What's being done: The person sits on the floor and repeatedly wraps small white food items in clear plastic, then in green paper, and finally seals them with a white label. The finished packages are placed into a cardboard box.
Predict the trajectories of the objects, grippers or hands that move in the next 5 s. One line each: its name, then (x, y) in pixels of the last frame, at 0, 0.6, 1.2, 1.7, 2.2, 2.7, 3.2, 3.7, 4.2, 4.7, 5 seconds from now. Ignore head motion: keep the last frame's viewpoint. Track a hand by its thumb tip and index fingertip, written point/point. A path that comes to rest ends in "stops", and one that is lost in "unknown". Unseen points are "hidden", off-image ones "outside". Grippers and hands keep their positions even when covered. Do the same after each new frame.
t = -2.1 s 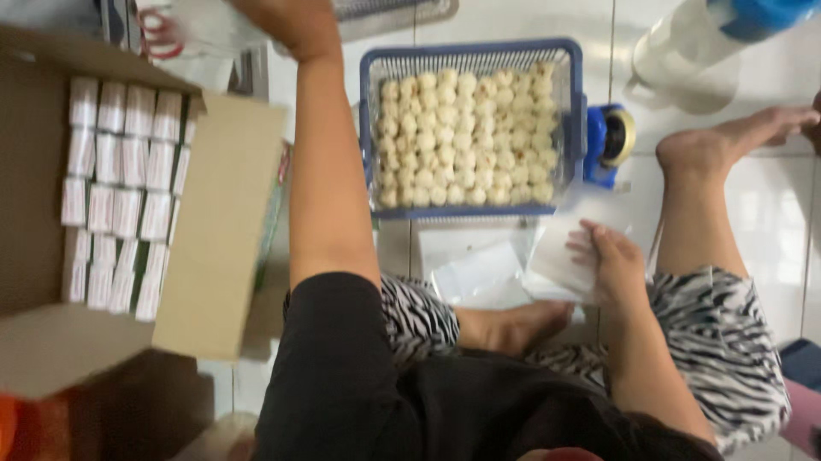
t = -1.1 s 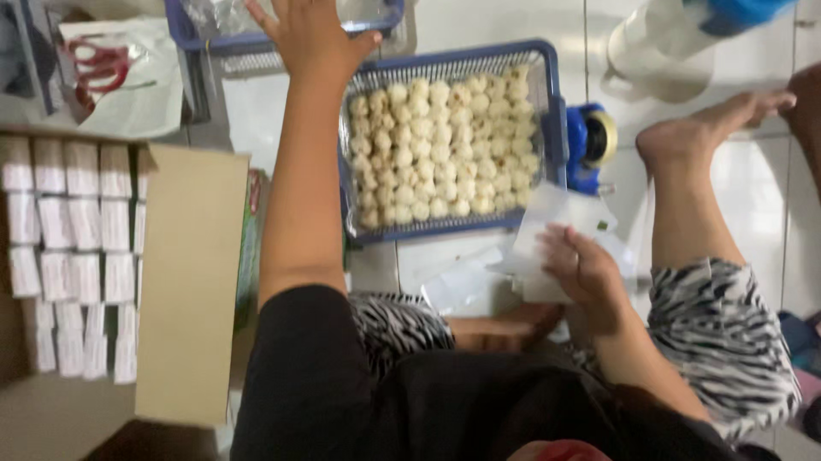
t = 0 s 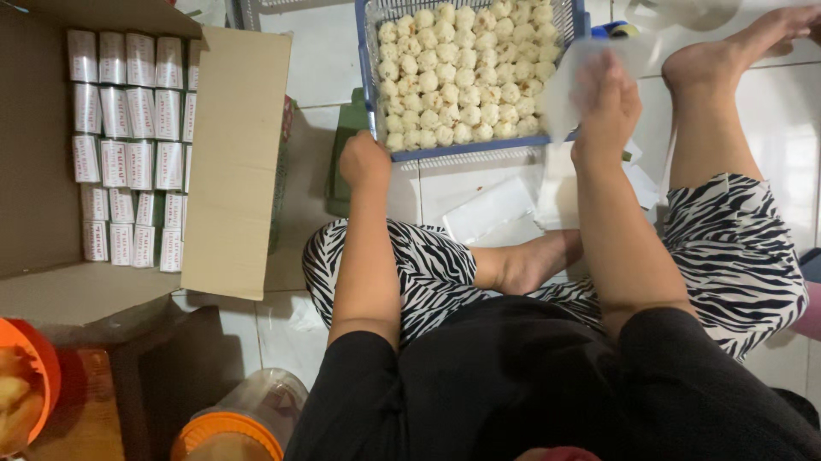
clear plastic wrapping sheet: (580, 85) (404, 101) (443, 85) (420, 96) (469, 149) (493, 179) (518, 217) (521, 203) (522, 206) (498, 197) (497, 204)
small white food ball: hidden hidden hidden (413, 106) (475, 167) (493, 202) (510, 230) (519, 215) (515, 216) (498, 202) (497, 207)
left hand: (380, 139)/(372, 140) (372, 116)/(377, 114) (366, 117)/(370, 122) (363, 118)/(367, 118) (440, 159)/(450, 133) (468, 180)/(497, 162) (485, 194)/(521, 186) (526, 228)/(523, 201) (520, 220)/(516, 203) (493, 191)/(501, 182) (484, 200)/(494, 187)
right hand: (606, 72)/(599, 61) (410, 128)/(406, 99) (420, 92)/(420, 86) (414, 106)/(399, 94) (490, 172)/(468, 141) (524, 203)/(545, 176) (543, 248)/(547, 235) (542, 199)/(549, 182) (536, 195)/(538, 181) (533, 211)/(526, 200) (535, 224)/(523, 207)

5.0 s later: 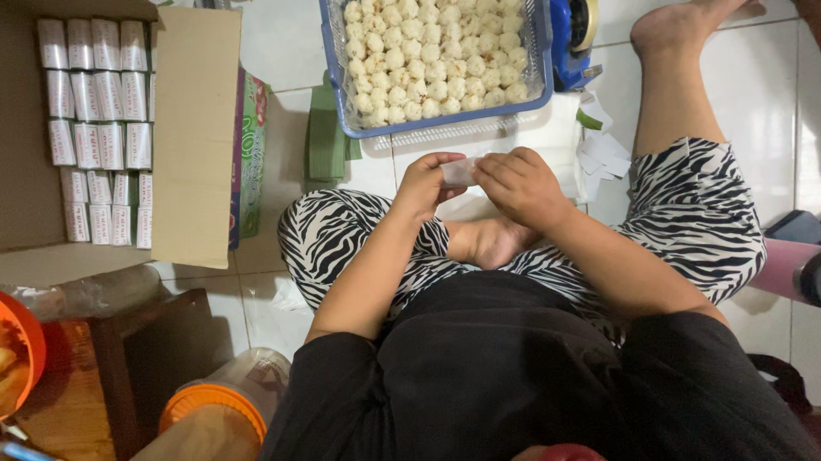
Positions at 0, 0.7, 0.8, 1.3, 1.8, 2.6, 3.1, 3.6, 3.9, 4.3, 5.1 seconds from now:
clear plastic wrapping sheet: (459, 173) (480, 152) (480, 152) (471, 146) (446, 130) (463, 151) (469, 167) (474, 170) (485, 171) hidden hidden
small white food ball: (459, 175) (480, 158) (481, 157) (473, 153) (450, 135) (464, 155) (470, 168) (474, 183) (483, 177) hidden hidden
green wrapping sheet: (325, 133) (325, 133) (323, 134) (294, 100) (446, 139) (465, 162) (470, 177) (474, 192) (483, 169) (492, 177) (467, 164)
left hand: (452, 172)/(461, 159) (328, 110)/(290, 106) (333, 116)/(292, 109) (296, 88)/(291, 87) (418, 138)/(432, 126) (463, 158)/(464, 141) (462, 158)/(475, 154) (467, 171)/(479, 165) (479, 182)/(488, 168) (491, 197)/(493, 176) (464, 162)/(467, 158)
right hand: (490, 187)/(476, 170) (484, 165)/(493, 148) (485, 165)/(494, 148) (475, 159)/(483, 141) (453, 147)/(460, 126) (473, 160)/(481, 139) (498, 154)/(492, 126) (485, 207)/(460, 197) (486, 200)/(491, 186) (499, 183)/(511, 162) (533, 178)/(529, 176)

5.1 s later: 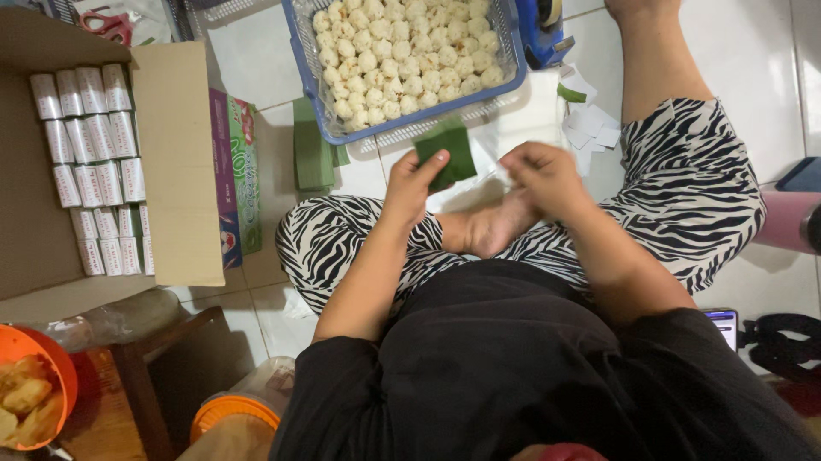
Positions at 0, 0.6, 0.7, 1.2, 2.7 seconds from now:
green wrapping sheet: (445, 156) (464, 164) (467, 167) (468, 174) (465, 159)
left hand: (441, 154)/(445, 151) (459, 166)/(465, 161) (462, 171)/(466, 163) (468, 176)/(468, 164) (464, 167)/(464, 150)
right hand: (513, 161)/(509, 160) (477, 171)/(476, 151) (477, 166)/(476, 158) (484, 172)/(478, 162) (480, 165)/(479, 133)

